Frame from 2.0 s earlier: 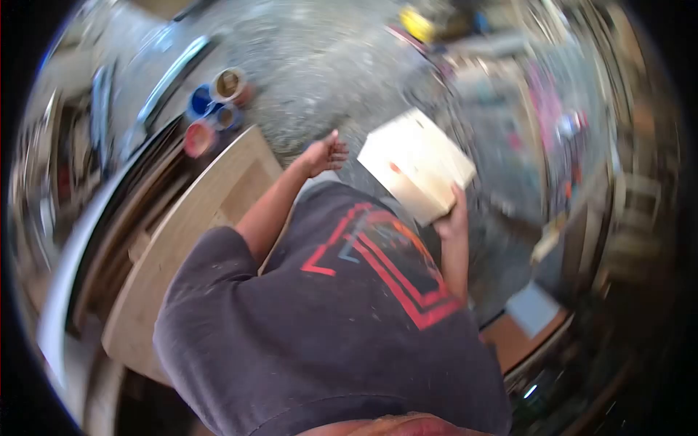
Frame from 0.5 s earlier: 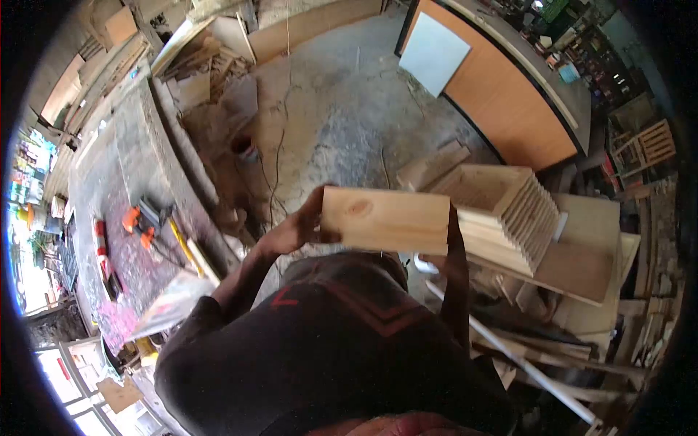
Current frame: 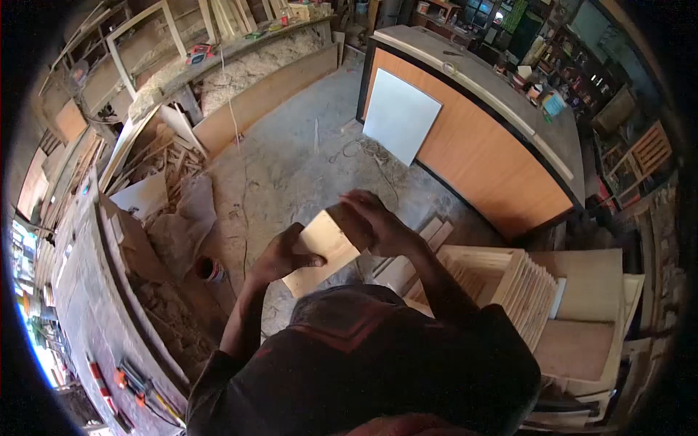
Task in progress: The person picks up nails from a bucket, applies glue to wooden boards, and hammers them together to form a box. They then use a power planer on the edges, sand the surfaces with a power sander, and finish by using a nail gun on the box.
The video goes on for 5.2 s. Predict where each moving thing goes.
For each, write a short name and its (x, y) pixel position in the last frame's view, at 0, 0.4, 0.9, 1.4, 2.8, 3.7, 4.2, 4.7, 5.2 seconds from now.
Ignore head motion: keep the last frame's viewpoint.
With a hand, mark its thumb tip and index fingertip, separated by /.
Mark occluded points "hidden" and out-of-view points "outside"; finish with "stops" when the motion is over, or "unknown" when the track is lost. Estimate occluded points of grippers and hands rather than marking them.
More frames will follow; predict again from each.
open wooden box: (327, 246) (301, 108) (316, 44) (332, 15) (465, 35) (514, 44) (524, 38) stops
left hand: (324, 263)/(309, 236) (292, 127)/(282, 122) (308, 45)/(311, 46) (332, 6)/(335, 12) outside (501, 12)/(503, 13) (537, 29)/(538, 30) (556, 47)/(557, 47) (559, 45)/(560, 45)
right hand: (358, 239)/(345, 199) (328, 97)/(331, 84) (328, 41)/(325, 45) (338, 14)/(334, 18) (463, 36)/(471, 38) (513, 44)/(519, 45) (522, 35)/(523, 39) stops

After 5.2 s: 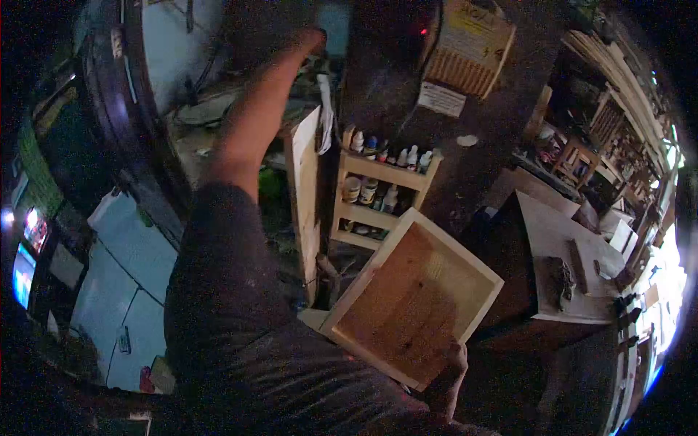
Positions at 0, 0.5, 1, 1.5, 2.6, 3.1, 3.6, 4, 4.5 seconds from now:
open wooden box: (412, 299) (435, 316) (545, 373) (573, 425) hidden hidden hidden hidden hidden
left hand: (323, 35)/(320, 27) (418, 49)/(406, 48) (534, 357)/(532, 349) (570, 415)/(564, 418) unknown
right hand: (459, 342)/(444, 321) (458, 353)/(463, 334) (545, 399)/(547, 397) (583, 430)/outside unknown

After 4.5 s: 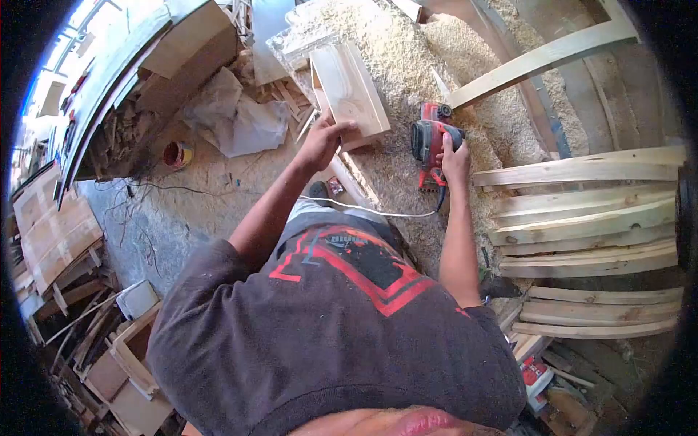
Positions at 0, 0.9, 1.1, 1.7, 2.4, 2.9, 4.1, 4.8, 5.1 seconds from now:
open wooden box: (349, 94) (353, 90) (359, 92) (362, 86) (367, 89) (361, 80) hidden (370, 102) (367, 97)
red and black power planer: (435, 144) (456, 193) (421, 177) (381, 125) (388, 132) (367, 102) (360, 87) (408, 177) (389, 145)
left hand: (355, 124)/(356, 109) (363, 37)/(364, 46) (334, 50)/(340, 44) (345, 53)/(356, 54) (346, 59)/(356, 57) stops
right hand: (445, 135)/(448, 143) (463, 195)/(468, 194) (429, 194)/(443, 189) (378, 116)/(394, 120) (385, 127)/(399, 128) (359, 84)/(376, 91) (352, 65)/(371, 71) (416, 188)/(429, 187) (397, 145)/(410, 147)

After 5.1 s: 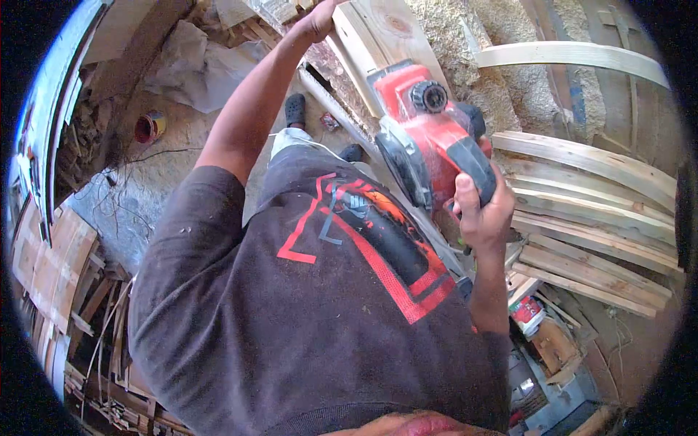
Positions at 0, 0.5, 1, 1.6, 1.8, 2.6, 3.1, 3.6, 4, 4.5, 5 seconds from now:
open wooden box: (384, 52) (386, 80) (391, 59) (388, 72) (387, 76) (392, 60) (378, 37) (392, 89) (396, 67) (396, 67) (380, 40)
red and black power planer: (428, 136) (351, 14) (441, 172) (371, 35) (347, 13) (448, 169) (411, 80) (368, 19) (477, 184) (448, 182) (422, 104)
left hand: (356, 5)/(369, 3) outside (355, 4)/(369, 5) (363, 5)/(377, 3) (359, 3)/outside (350, 7)/(362, 4) (362, 23)/(372, 11) outside (337, 15)/(339, 11) (332, 19)/(343, 9) (340, 30)/(345, 18)
right hand: (458, 175)/(465, 165) outside (463, 218)/(471, 203) (394, 30)/(415, 32) outside (467, 213)/(476, 200) (435, 108)/(448, 107) outside (508, 205)/(498, 201) (467, 215)/(469, 206) (448, 123)/(451, 119)

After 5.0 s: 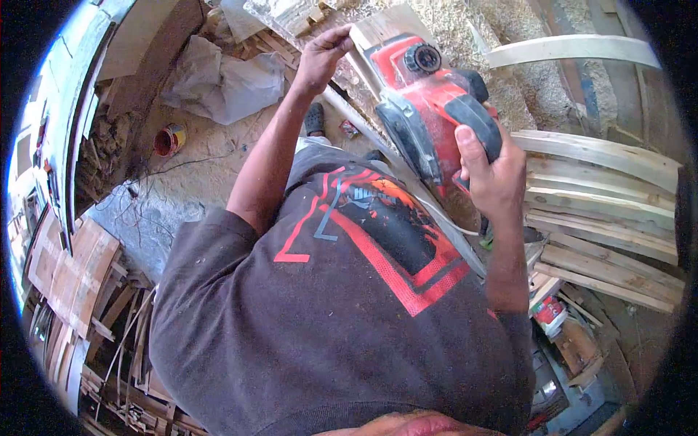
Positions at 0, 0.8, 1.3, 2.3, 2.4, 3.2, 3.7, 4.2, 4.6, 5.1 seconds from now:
open wooden box: (390, 49) (391, 60) (440, 108) (400, 81) (400, 81) (391, 78) (398, 93) (395, 77) (390, 80) (393, 89)
red and black power planer: (434, 111) (480, 114) (473, 230) (499, 223) (504, 220) (476, 123) (423, 47) (501, 180) (480, 135) (458, 66)
left hand: (351, 41)/(355, 29) (339, 29)/(351, 24) (462, 45)/(434, 53) (351, 61)/(353, 65) (353, 68)/(342, 60) (364, 52)/(370, 42) (364, 51)/(373, 38) (364, 54)/(371, 40) (365, 56)/(370, 39) (362, 51)/(369, 34)
right hand: (460, 129)/(464, 124) (517, 134)/(507, 138) (489, 220)/(484, 229) (515, 234)/(508, 236) (521, 241)/(514, 239) (504, 141)/(501, 141) (438, 11)/(454, 21) (527, 215)/(524, 206) (515, 158)/(511, 162) (491, 42)/(496, 69)

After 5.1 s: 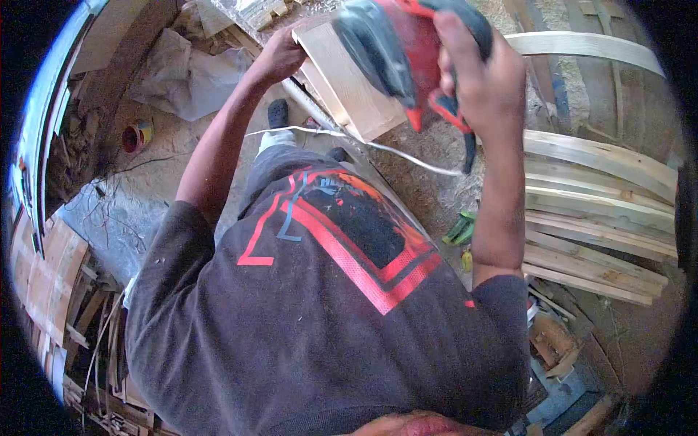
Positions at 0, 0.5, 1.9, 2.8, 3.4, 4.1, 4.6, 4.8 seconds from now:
open wooden box: (349, 82) (351, 69) (352, 69) (343, 77) (360, 97) (353, 71) (340, 53) hidden
red and black power planer: (406, 49) (458, 175) (489, 179) (409, 71) (352, 25) (414, 159) (376, 111) (344, 70)
left hand: (319, 43)/(328, 26) (320, 43)/(328, 32) (320, 43)/(327, 28) (322, 41)/(331, 26) (317, 49)/(326, 41) (323, 45)/(330, 32) stops
right hand: (441, 22)/(449, 53) (489, 209)/(485, 204) (522, 202)/(512, 198) (443, 86)/(448, 86) (380, 5)/(396, 6) (445, 204)/(455, 186) (406, 146)/(420, 141) (372, 87)/(392, 86)

